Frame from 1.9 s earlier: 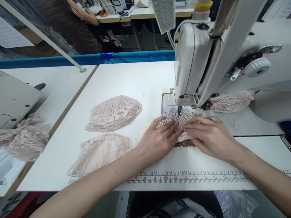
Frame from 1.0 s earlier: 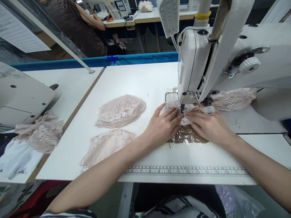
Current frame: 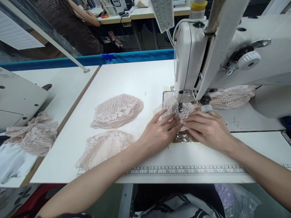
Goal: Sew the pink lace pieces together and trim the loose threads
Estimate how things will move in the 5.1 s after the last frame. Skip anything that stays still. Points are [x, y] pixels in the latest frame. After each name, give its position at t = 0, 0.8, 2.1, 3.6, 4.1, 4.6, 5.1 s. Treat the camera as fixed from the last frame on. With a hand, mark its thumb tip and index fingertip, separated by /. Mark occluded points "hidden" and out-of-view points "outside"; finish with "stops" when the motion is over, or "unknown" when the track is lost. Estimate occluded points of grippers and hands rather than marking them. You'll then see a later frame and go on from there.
pink lace piece: [180, 113] [177, 105] [175, 103] [174, 102] [177, 123] [179, 130] [182, 128]
left hand: [176, 131]/[183, 126] [177, 121]/[182, 116] [177, 123]/[181, 116] [177, 120]/[179, 111] [172, 119]/[172, 116] [170, 118]/[177, 115] [179, 124]/[183, 118]
right hand: [188, 125]/[185, 127] [187, 117]/[183, 116] [187, 119]/[184, 111] [185, 118]/[184, 107] [195, 120]/[182, 117] [188, 125]/[184, 123] [189, 124]/[185, 120]

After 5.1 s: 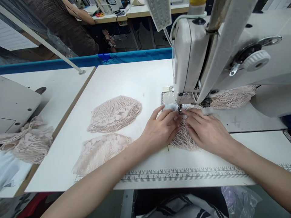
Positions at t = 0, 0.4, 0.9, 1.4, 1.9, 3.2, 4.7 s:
pink lace piece: [183, 130] [183, 130] [182, 129] [183, 128] [185, 123] [182, 117] [178, 109]
left hand: [179, 126]/[183, 119] [178, 127]/[182, 120] [178, 126]/[182, 118] [182, 144]/[179, 131] [181, 135]/[182, 121] [177, 127]/[181, 120] [182, 130]/[181, 119]
right hand: [189, 125]/[185, 122] [189, 125]/[186, 118] [189, 124]/[186, 112] [189, 128]/[187, 125] [197, 127]/[185, 128] [195, 123]/[183, 122] [192, 121]/[184, 119]

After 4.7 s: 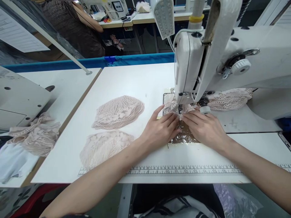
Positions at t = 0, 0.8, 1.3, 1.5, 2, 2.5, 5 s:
pink lace piece: [178, 109] [177, 106] [176, 102] [176, 102] [182, 143] [170, 135] [176, 128]
left hand: [181, 129]/[181, 119] [180, 124]/[179, 115] [179, 121]/[178, 110] [175, 117]/[174, 107] [179, 130]/[181, 120] [165, 118]/[159, 120] [162, 115]/[168, 109]
right hand: [191, 121]/[183, 118] [191, 120]/[183, 116] [194, 117]/[186, 113] [198, 115]/[190, 112] [194, 122]/[185, 119] [183, 133]/[190, 136] [191, 132]/[193, 130]

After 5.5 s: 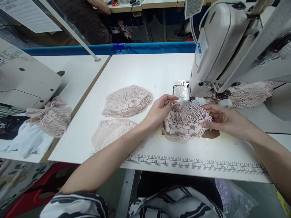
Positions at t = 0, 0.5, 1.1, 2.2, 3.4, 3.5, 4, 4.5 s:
pink lace piece: [185, 121] [185, 121] [186, 125] [185, 127] [183, 134] [183, 133] stops
left hand: [171, 108]/[178, 100] [172, 109]/[178, 101] [174, 110]/[181, 105] [172, 110]/[180, 103] [190, 122]/[184, 126] [188, 121]/[184, 127] [189, 120]/[183, 128] [190, 123]/[192, 121]
right hand: [201, 124]/[200, 118] [201, 125]/[202, 120] [201, 124]/[198, 116] [202, 118]/[205, 122] [194, 122]/[196, 117] [196, 122]/[195, 117] [199, 123]/[197, 123] [201, 126]/[198, 127]

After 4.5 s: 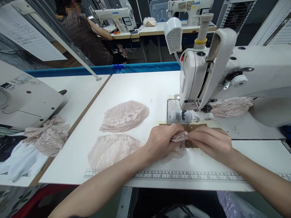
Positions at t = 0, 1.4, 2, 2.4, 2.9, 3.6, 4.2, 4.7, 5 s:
pink lace piece: [177, 144] [180, 135] [179, 134] [180, 134] [180, 133] [176, 126] [181, 122] stops
left hand: [183, 134]/[184, 133] [182, 133]/[188, 127] [181, 129]/[187, 124] [182, 130]/[187, 124] [182, 128]/[188, 122] [188, 151]/[181, 139] [172, 121]/[179, 122] [181, 123]/[184, 121] [181, 123]/[184, 118]
right hand: [193, 137]/[189, 138] [195, 127]/[188, 123] [195, 126]/[187, 121] [196, 126]/[189, 122] [195, 125]/[190, 120] [193, 129]/[187, 127] [192, 125]/[188, 126] [192, 119]/[189, 120] [193, 119]/[188, 118]

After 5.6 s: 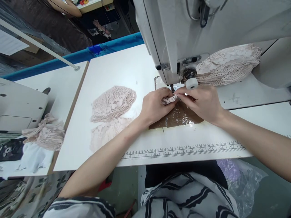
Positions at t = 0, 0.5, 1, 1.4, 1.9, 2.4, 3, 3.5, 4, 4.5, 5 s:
pink lace piece: [170, 99] [171, 104] [167, 103] [164, 102] [163, 98] [161, 97] [160, 92] [159, 89] [159, 88] [163, 90] [184, 101]
left hand: [174, 101]/[172, 102] [170, 107]/[173, 106] [169, 114]/[176, 106] [168, 111]/[175, 104] [166, 105]/[175, 98] [169, 112]/[175, 107] [171, 109]/[175, 103] [171, 107]/[174, 98] [171, 107]/[174, 99] [158, 100]/[163, 94] [159, 101]/[169, 100]
right hand: [179, 94]/[176, 95] [181, 103]/[176, 104] [183, 106]/[178, 109] [183, 104]/[178, 107] [184, 98]/[177, 100] [178, 106]/[176, 102] [178, 105]/[176, 99] [178, 102]/[176, 95] [179, 102]/[176, 93] [172, 112]/[167, 104] [170, 120]/[171, 118]

